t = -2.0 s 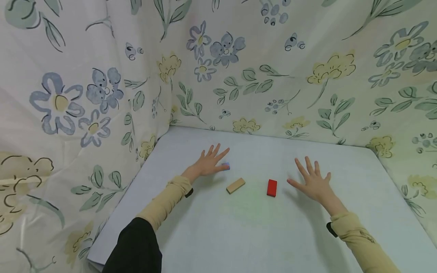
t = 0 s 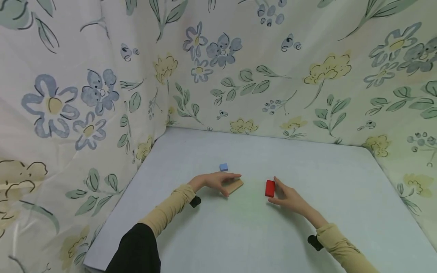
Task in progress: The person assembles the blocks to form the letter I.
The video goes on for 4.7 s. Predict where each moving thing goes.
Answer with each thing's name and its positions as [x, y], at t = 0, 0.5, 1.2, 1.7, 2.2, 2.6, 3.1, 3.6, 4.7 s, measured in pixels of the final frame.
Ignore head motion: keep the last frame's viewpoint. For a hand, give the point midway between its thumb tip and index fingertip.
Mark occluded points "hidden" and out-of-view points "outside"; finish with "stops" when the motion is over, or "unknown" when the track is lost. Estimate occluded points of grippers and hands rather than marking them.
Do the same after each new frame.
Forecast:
red rectangular block: [270, 188] [270, 188] [269, 188] [269, 187] [269, 186] [269, 182] [266, 178] [261, 179] [257, 184]
right hand: [272, 189] [272, 189] [272, 188] [273, 188] [272, 188] [272, 184] [268, 180] [265, 180] [260, 185]

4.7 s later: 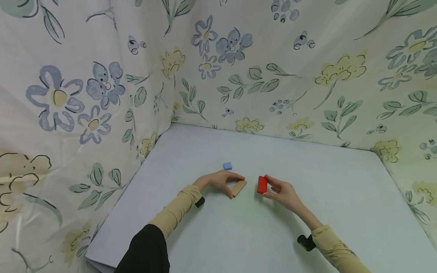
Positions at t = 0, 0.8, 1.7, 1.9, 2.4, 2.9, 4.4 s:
red rectangular block: [262, 185] [260, 190] [259, 193] stops
right hand: [265, 186] [262, 192] [261, 194] stops

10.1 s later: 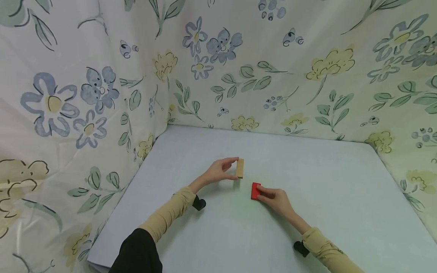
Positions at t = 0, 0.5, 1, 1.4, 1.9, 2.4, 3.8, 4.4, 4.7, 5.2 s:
long plain wooden block: [240, 168] [242, 160] [245, 155] [247, 153] [251, 155] [254, 161] [257, 170] [258, 173] stops
left hand: [238, 169] [240, 160] [242, 155] [245, 153] [250, 156] [252, 162] [256, 171] [257, 174] stops

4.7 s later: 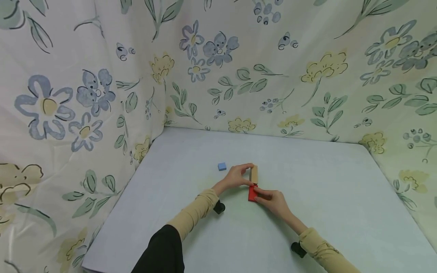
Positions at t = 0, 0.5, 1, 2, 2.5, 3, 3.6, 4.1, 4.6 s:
right hand: [254, 195] [255, 195] [254, 195] [254, 194] [254, 194] [254, 194] [252, 187] stops

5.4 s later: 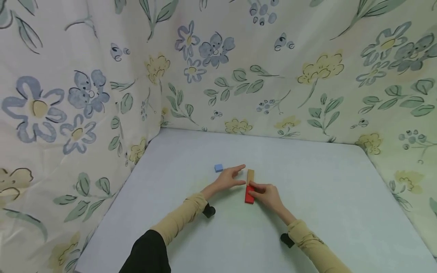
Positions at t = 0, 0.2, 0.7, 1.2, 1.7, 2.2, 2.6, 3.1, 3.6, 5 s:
small blue block: [218, 168] [218, 168] [218, 168] [218, 168] [218, 168] [218, 168] [219, 167] [219, 168] [218, 168] [237, 165]
left hand: [245, 174] [241, 169] [229, 158] [217, 160] [217, 167] [217, 168] [217, 168] [217, 169] [216, 168] [235, 165]

